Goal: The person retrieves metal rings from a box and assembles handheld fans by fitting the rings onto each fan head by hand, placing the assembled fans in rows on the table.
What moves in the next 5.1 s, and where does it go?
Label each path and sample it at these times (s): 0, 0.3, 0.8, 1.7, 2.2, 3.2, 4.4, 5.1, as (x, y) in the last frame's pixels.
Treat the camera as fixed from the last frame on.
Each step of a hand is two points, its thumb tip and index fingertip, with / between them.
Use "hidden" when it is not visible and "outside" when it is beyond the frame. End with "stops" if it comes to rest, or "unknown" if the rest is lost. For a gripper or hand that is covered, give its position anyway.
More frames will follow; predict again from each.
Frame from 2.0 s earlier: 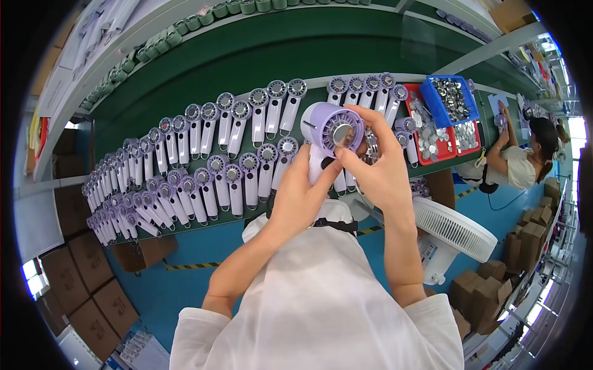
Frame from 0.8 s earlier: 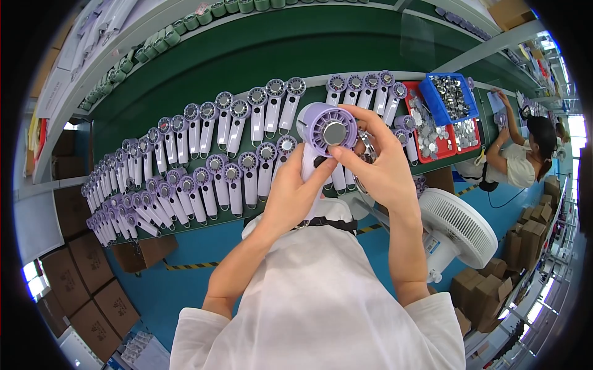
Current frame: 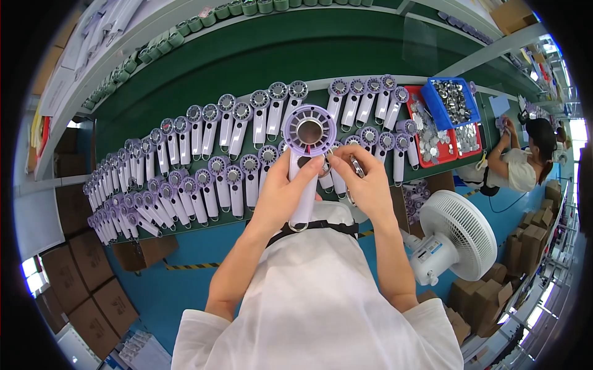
lavender handheld fan: (306, 162) (311, 160) (300, 161) (316, 160) (318, 162) (326, 147) (314, 103) (314, 103)
chrome spoked ring: hidden hidden (359, 145) (336, 153) (340, 161) (336, 134) (320, 86) (320, 86)
bunch of chrome rings: (355, 168) (356, 167) (396, 160) (383, 162) (384, 162) (359, 142) (367, 147) (356, 139)
left hand: (318, 158)/(317, 153) (322, 157)/(321, 153) (313, 160)/(301, 156) (321, 163)/(309, 165) (325, 168)/(311, 166) (331, 167)/(315, 141) (357, 143)/(351, 143) (336, 136)/(341, 128)
right hand: (333, 161)/(334, 162) (335, 159)/(336, 162) (375, 142)/(376, 143) (354, 153)/(362, 150) (354, 156)/(364, 154) (335, 145)/(343, 131) (376, 130)/(362, 133) (363, 131)/(356, 130)

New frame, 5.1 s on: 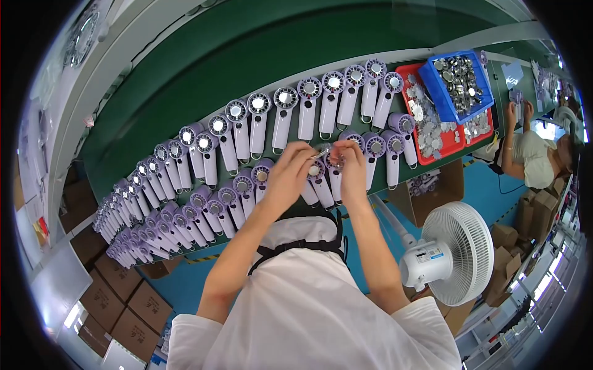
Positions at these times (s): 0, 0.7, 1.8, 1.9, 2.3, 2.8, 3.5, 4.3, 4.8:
lavender handheld fan: (308, 108) (309, 107) (283, 228) (281, 238) (280, 251) (271, 257) (282, 249) (266, 289) (271, 273)
chrome spoked ring: hidden hidden hidden hidden hidden hidden (275, 317) (280, 316) (277, 290)
bunch of chrome rings: (334, 159) (352, 149) (338, 238) (335, 248) (332, 257) (317, 256) (341, 285) (335, 289) (331, 255)
left hand: (309, 162)/(314, 151) (318, 113)/(299, 104) (301, 238)/(272, 213) (300, 245)/(272, 222) (301, 256)/(272, 234) (295, 253)/(264, 234) (301, 254)/(276, 228) (283, 267)/(274, 246) (276, 258)/(272, 242)
right hand: (343, 146)/(335, 145) (354, 148)/(352, 146) (304, 237)/(310, 200) (300, 247)/(307, 209) (296, 256)/(307, 226) (287, 261)/(291, 229) (307, 270)/(307, 264) (299, 272)/(303, 272) (298, 273)/(295, 209)

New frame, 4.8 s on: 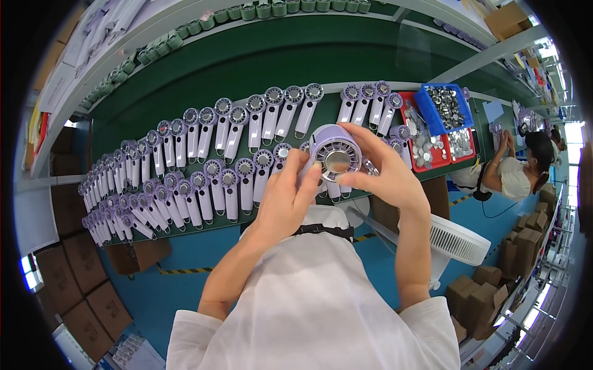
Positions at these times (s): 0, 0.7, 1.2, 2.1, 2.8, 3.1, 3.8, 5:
lavender handheld fan: (323, 162) (333, 130) (328, 109) stops
lavender handheld fan: (347, 108) (347, 108) (347, 108) (344, 111) (348, 121) (342, 156) (336, 166) (348, 143)
chrome spoked ring: (336, 160) (344, 117) (332, 94) stops
bunch of chrome rings: (369, 166) (370, 146) (376, 177) (370, 157) (402, 125) (381, 143) (358, 167) (361, 130)
left hand: (319, 168)/(311, 165) (332, 148)/(321, 130) (332, 119)/(320, 111) (347, 120)/(336, 109) (357, 139)/(338, 122) (353, 171)/(333, 153) (342, 179)/(327, 172) (343, 170)/(328, 146)
right hand: (340, 183)/(340, 129) (363, 137)/(367, 130) (375, 167)/(363, 168) (375, 158)/(369, 153) (413, 125)/(423, 112) (392, 138)/(400, 124) (366, 162)/(372, 152) (356, 139)/(365, 115)

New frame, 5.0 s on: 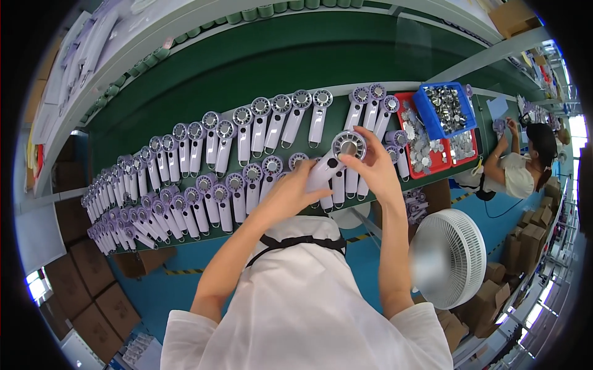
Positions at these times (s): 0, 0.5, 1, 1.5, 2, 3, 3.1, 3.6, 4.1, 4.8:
lavender handheld fan: (333, 163) (343, 107) (317, 125) (337, 113) stops
lavender handheld fan: (355, 111) (355, 111) (355, 111) (355, 111) (355, 111) (355, 111) (355, 111) (344, 104) (351, 105) (350, 207)
bunch of chrome rings: (348, 147) (345, 88) hidden hidden hidden (342, 95) stops
chrome spoked ring: hidden hidden hidden hidden hidden (320, 201) (347, 207) (378, 221) (380, 211) hidden
left hand: (329, 189)/(314, 163) (352, 126)/(335, 122) (337, 128)/(330, 124) (196, 167)/(193, 166) (140, 194)/(136, 195) (318, 184)/(322, 188) (345, 157)/(343, 159) (350, 112)/(334, 102) (357, 116)/(343, 100) (357, 220)/(351, 203)
right hand: (342, 158)/(353, 129) (364, 147)/(369, 141) (363, 169)/(363, 166) (336, 171)/(336, 166) (259, 205)/(265, 198) (330, 201)/(330, 197) (356, 207)/(355, 204) (387, 224)/(387, 220) (385, 215)/(391, 204) (356, 200)/(360, 187)

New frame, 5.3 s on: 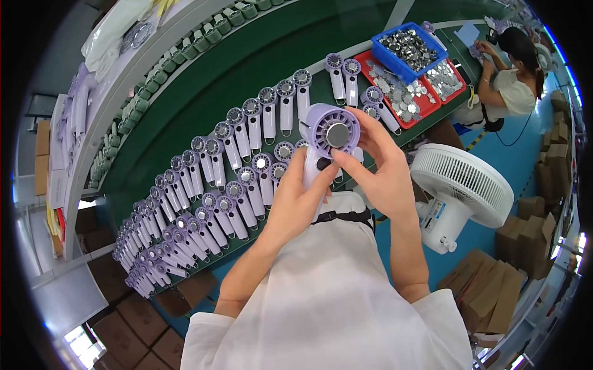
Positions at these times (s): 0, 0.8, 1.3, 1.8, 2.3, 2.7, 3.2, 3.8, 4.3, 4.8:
lavender handheld fan: (323, 154) (326, 158) (328, 157) (330, 164) (331, 165) (320, 167) (306, 165) (333, 175) (333, 173) (331, 168)
chrome spoked ring: hidden hidden hidden hidden hidden (340, 170) (371, 150) (351, 168) (354, 168) (345, 165)
left hand: (335, 168)/(328, 159) (338, 170)/(328, 163) (341, 173)/(331, 162) (340, 172)/(337, 165) (343, 176)/(337, 165) (332, 171)/(329, 166) (317, 169)/(314, 161) (351, 192)/(332, 180) (339, 176)/(334, 180) (329, 175)/(325, 178)
right hand: (337, 155)/(348, 111) (341, 156)/(352, 116) (344, 155)/(356, 116) (343, 158)/(351, 118) (342, 158)/(354, 119) (357, 148)/(361, 125) (382, 151)/(383, 138) (361, 160)/(362, 150) (361, 158)/(366, 149) (342, 184)/(345, 132)

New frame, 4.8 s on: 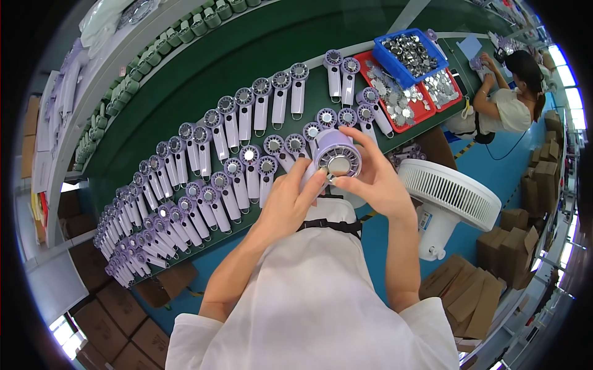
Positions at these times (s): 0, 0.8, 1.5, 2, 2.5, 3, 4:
lavender handheld fan: (297, 89) (297, 89) (316, 90) hidden hidden hidden hidden
lavender handheld fan: (326, 166) (323, 96) hidden hidden hidden hidden hidden
bunch of chrome rings: (299, 71) (299, 71) (319, 73) hidden hidden hidden hidden
chrome spoked ring: (339, 164) (331, 80) hidden hidden hidden hidden hidden
left hand: (322, 173)/(317, 175) (326, 116)/(308, 105) (321, 103)/(309, 99) (189, 91)/(216, 97) unknown
right hand: (336, 183)/(343, 131) (339, 98)/(356, 87) (347, 145)/(348, 142) (374, 16)/(306, 24) (50, 271)/(48, 257) unknown

